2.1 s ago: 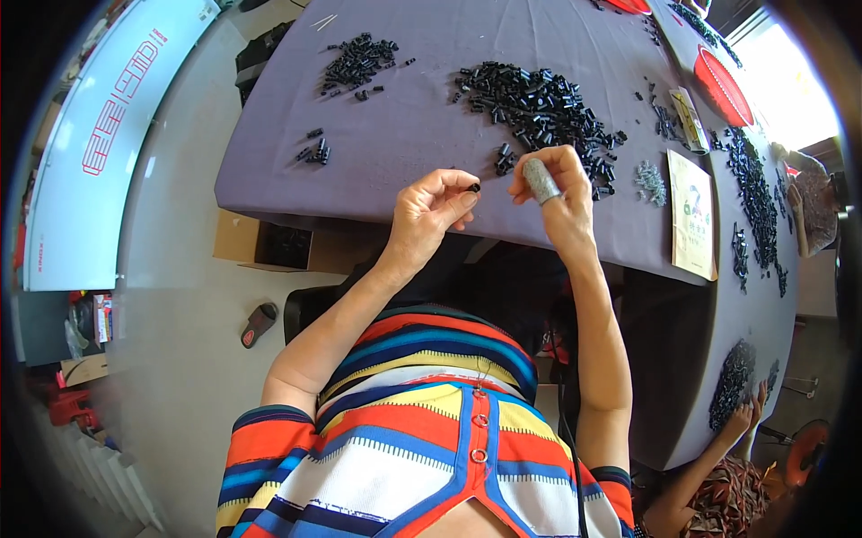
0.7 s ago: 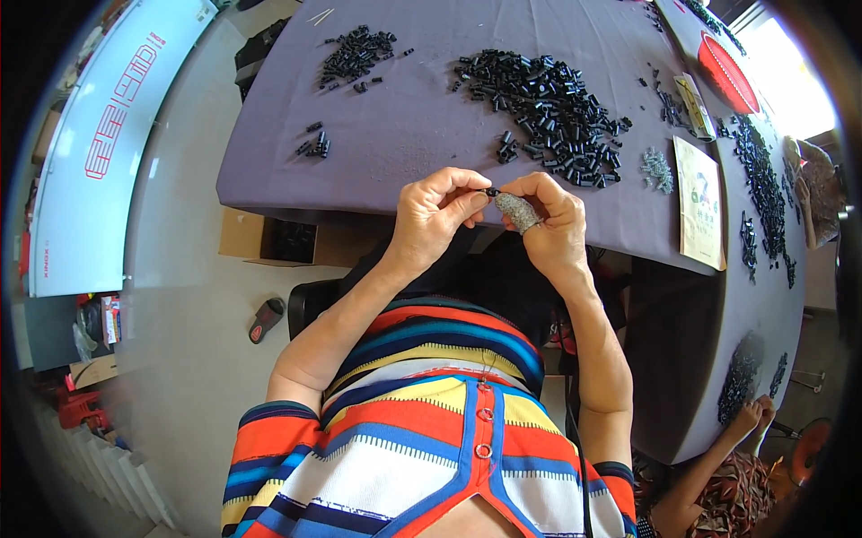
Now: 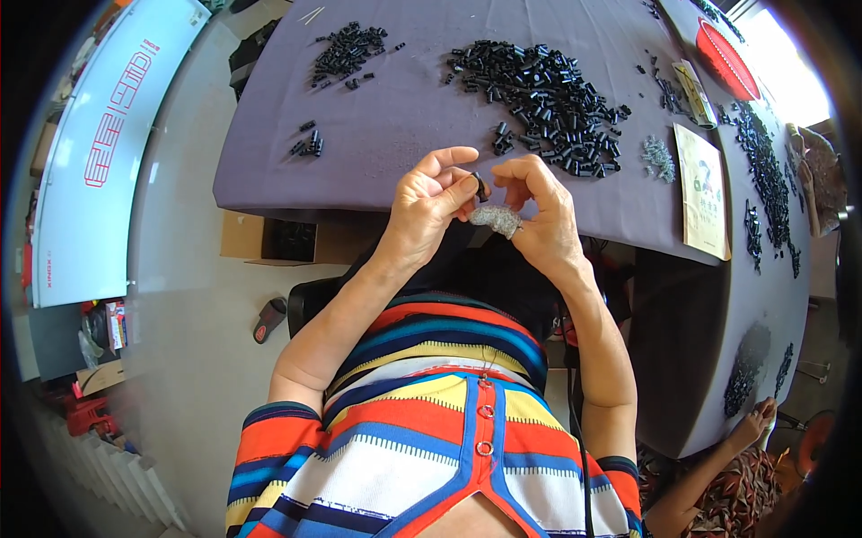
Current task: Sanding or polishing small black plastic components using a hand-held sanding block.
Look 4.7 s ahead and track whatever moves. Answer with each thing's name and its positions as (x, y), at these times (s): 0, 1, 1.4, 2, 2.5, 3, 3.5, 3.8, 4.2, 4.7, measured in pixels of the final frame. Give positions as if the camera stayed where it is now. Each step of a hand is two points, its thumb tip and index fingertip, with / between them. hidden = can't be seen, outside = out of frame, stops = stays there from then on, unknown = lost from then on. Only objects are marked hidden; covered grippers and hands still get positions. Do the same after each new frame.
small black plastic cylinder: (480, 186) (486, 202) (473, 190) (413, 161) (372, 143) stops
left hand: (473, 176)/(474, 154) (470, 193)/(489, 176) (462, 183)/(466, 160) (372, 142)/(376, 132) (575, 189)/(581, 175) (600, 197)/(597, 192) (604, 199)/(606, 193) (598, 195)/(596, 193) (592, 197)/(588, 198) (588, 183)/(583, 187)
right hand: (486, 207)/(495, 176) (480, 220)/(477, 192) (527, 193)/(530, 159) (653, 182)/(648, 170) (609, 197)/(604, 193) (620, 214)/(612, 185) (619, 213)/(610, 187) (618, 213)/(610, 189) (592, 211)/(596, 190) (587, 202)/(596, 182)

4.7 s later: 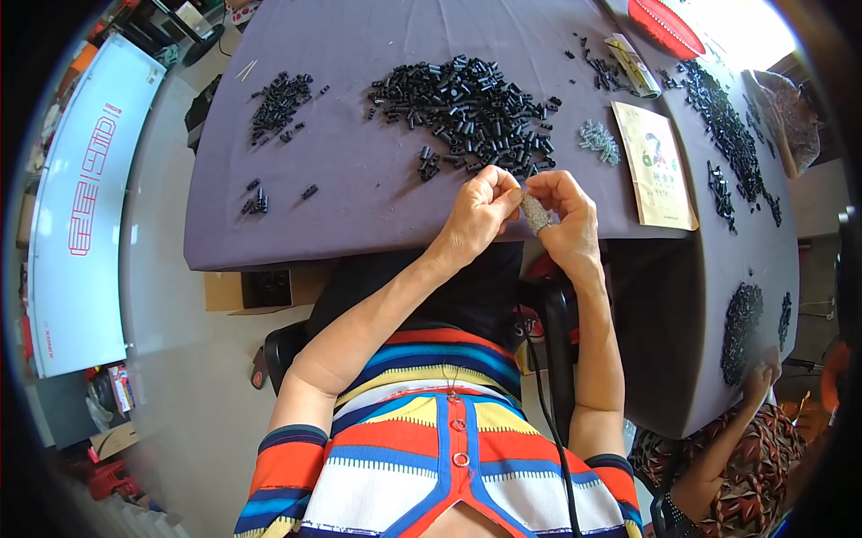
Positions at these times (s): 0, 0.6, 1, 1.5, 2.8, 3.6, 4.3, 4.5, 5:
small black plastic cylinder: hidden hidden hidden hidden hidden hidden (408, 156) (400, 161) (410, 189)
left hand: (522, 187)/(518, 192) (515, 192)/(516, 197) (518, 199)/(521, 195) (514, 203)/(516, 199) (452, 207)/(459, 199) (430, 147)/(426, 145) (408, 162)/(408, 151) (406, 168)/(404, 157) (411, 196)/(410, 183)
right hand: (526, 206)/(531, 184) (529, 213)/(532, 186) (533, 213)/(534, 187) (541, 197)/(544, 181) (488, 218)/(475, 206) (476, 193)/(475, 188) (455, 210)/(446, 195) (441, 206)/(434, 192) (452, 211)/(442, 188)

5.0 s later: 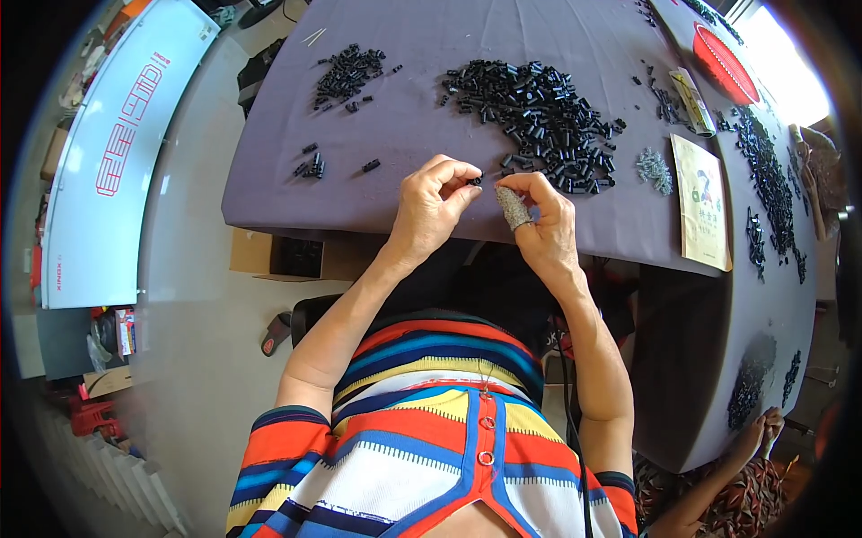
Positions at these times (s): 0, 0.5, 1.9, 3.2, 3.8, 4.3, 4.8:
small black plastic cylinder: (474, 182) (473, 205) (463, 191) (471, 199) (470, 199) (471, 201) (482, 216)
left hand: (473, 188)/(475, 175) (474, 211)/(480, 198) (472, 198)/(477, 184) (476, 205)/(476, 190) (463, 198)/(464, 185) (468, 200)/(473, 185) (472, 209)/(476, 181)
right hand: (512, 211)/(507, 186) (497, 223)/(493, 207) (525, 182)/(520, 176) (499, 208)/(489, 193) (504, 216)/(490, 198) (484, 220)/(483, 197) (468, 239)/(475, 206)

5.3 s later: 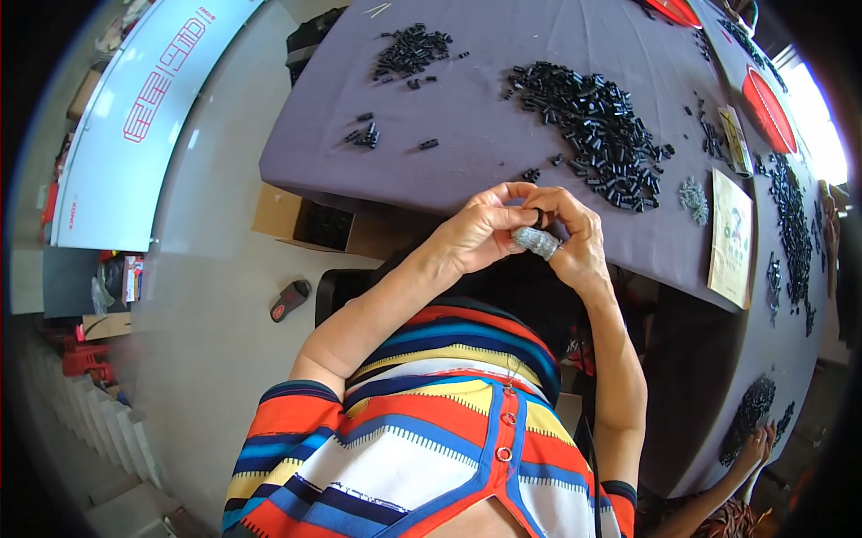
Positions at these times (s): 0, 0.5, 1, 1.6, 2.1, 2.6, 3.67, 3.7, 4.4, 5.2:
small black plastic cylinder: (540, 218) hidden hidden (399, 125) (404, 122) (407, 140) stops
left hand: (529, 212)/(538, 192) (508, 184)/(504, 163) (417, 140)/(423, 135) (395, 131)/(402, 115) (409, 124)/(413, 107) (588, 182)/(591, 179) (616, 199)/(606, 205) (617, 199)/(606, 205) (616, 204)/(605, 217) (539, 186)/(528, 169)
right hand: (522, 233)/(535, 210) (514, 230)/(533, 189) (632, 194)/(635, 188) (680, 208)/(681, 205) (681, 218)/(681, 204) (658, 214)/(657, 199) (627, 208)/(625, 193) (627, 207)/(625, 193) (646, 215)/(650, 196) (590, 223)/(577, 207)

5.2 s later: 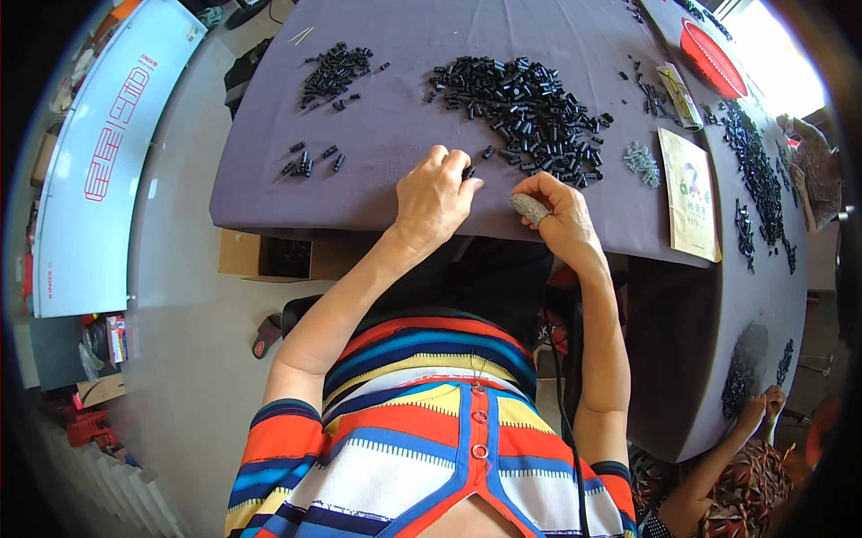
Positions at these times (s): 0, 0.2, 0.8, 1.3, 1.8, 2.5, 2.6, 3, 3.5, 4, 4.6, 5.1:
small black plastic cylinder: hidden (473, 150) (489, 177) (487, 188) (484, 190) (441, 176) (441, 177) (447, 175) (462, 184) (466, 189) stops
left hand: (476, 182)/(462, 167) (470, 155)/(469, 148) (488, 180)/(487, 167) (474, 179)/(479, 175) (471, 181)/(473, 177) (428, 168)/(431, 163) (428, 167)/(431, 162) (435, 171)/(436, 163) (445, 182)/(447, 167) (450, 187)/(455, 170) (459, 192)/(457, 177) (455, 187)/(454, 165)
right hand: (534, 209)/(518, 195) (534, 209)/(517, 195) (516, 191)/(509, 177) (514, 205)/(503, 186) (510, 212)/(497, 187) (495, 159)/(469, 141) (483, 157)/(463, 146) (487, 175)/(476, 152) (478, 201)/(483, 187) (476, 205)/(484, 194) (479, 205)/(479, 199) (463, 213)/(484, 193)

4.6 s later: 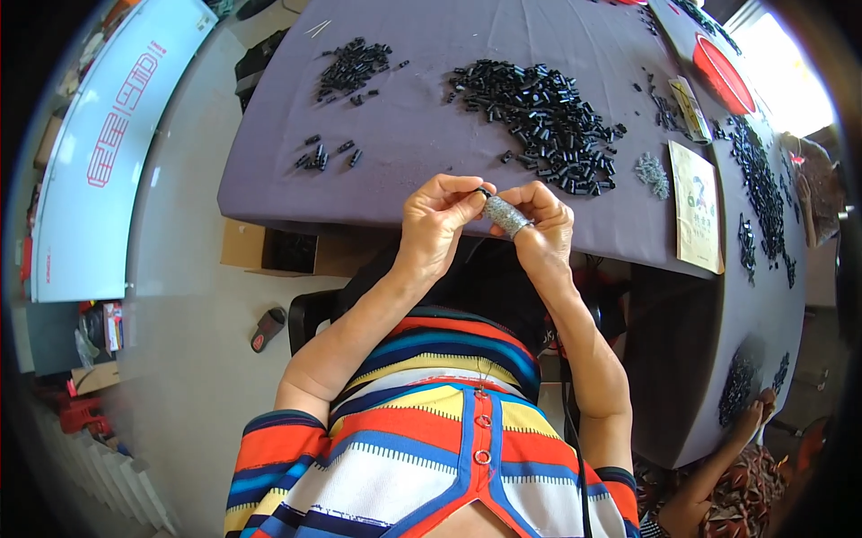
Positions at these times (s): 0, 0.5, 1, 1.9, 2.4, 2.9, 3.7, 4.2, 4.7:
small black plastic cylinder: (482, 194) (483, 194) (490, 213) (391, 165) (349, 148) hidden hidden hidden hidden
left hand: (477, 194)/(476, 179) (473, 189)/(472, 167) (483, 206)/(489, 181) (471, 192)/(464, 172) (360, 152)/(352, 142) (359, 142)/(348, 123) (303, 166)/(292, 170) (237, 169)/(236, 169) (220, 161)/(221, 166)
right hand: (496, 208)/(496, 202) (480, 215)/(501, 197) (482, 236)/(486, 203) (473, 233)/(485, 184) (489, 220)/(488, 196) (496, 221)/(488, 196) (499, 220)/(489, 202) stops

